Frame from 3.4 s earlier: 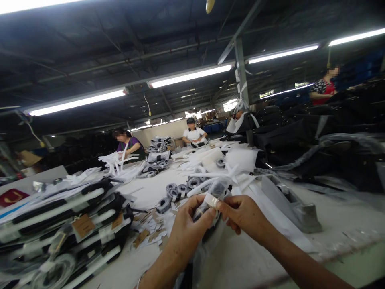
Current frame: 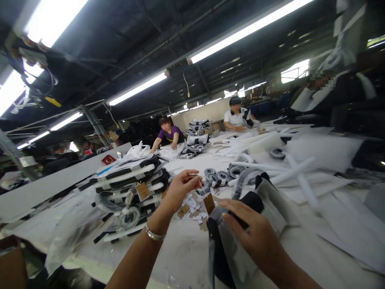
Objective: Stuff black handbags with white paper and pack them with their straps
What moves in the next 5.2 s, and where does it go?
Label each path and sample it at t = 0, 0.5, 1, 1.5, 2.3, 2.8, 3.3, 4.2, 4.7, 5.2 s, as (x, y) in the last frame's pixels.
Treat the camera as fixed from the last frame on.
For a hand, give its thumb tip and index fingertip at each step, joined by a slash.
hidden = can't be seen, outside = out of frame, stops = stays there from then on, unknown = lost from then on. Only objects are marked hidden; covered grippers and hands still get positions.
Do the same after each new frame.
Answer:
black handbag wrapped in white paper: (242, 231) (228, 222) (228, 222) (228, 222) (228, 222) (244, 240) (274, 272) hidden outside outside
brown hang tag with string: (209, 204) (249, 222) (265, 223) (256, 229) (246, 236) (273, 242) outside (311, 265) (318, 262) (306, 264)
left hand: (202, 177)/(199, 174) (231, 178)/(226, 170) (230, 176)/(228, 170) (244, 182)/(239, 176) (197, 185)/(197, 184) unknown
right hand: (224, 216)/(217, 203) (232, 191)/(227, 193) (252, 216)/(244, 197) (251, 204)/(230, 200) (234, 207)/(230, 209) (258, 216)/(250, 220) (276, 231)/(271, 247) (309, 272)/(287, 249) (322, 263)/(296, 262) (318, 268)/(304, 260)

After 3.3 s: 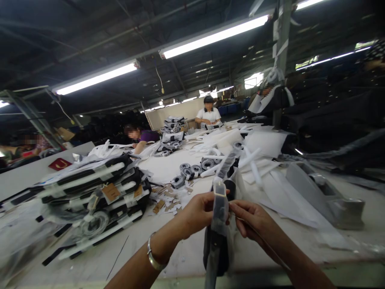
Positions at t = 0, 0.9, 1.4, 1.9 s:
black handbag wrapped in white paper: (221, 228) (238, 263) (237, 255) (236, 246)
brown hang tag with string: (256, 233) (245, 218) (248, 214) (241, 217)
left hand: (234, 216)/(234, 202) (221, 215)/(224, 206) (223, 215)/(228, 205) (233, 222)/(230, 208)
right hand: (228, 202)/(226, 216) (243, 223)/(233, 212) (250, 214)/(238, 219) (248, 218)/(242, 217)

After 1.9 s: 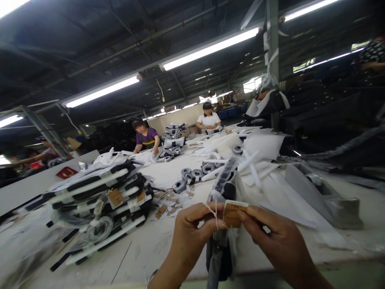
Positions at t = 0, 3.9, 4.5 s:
black handbag wrapped in white paper: (223, 234) (114, 144) (67, 160)
brown hang tag with string: (233, 214) (136, 194) hidden
left hand: (225, 218)/(223, 206) (123, 169)/(121, 163) (102, 154)/(104, 158)

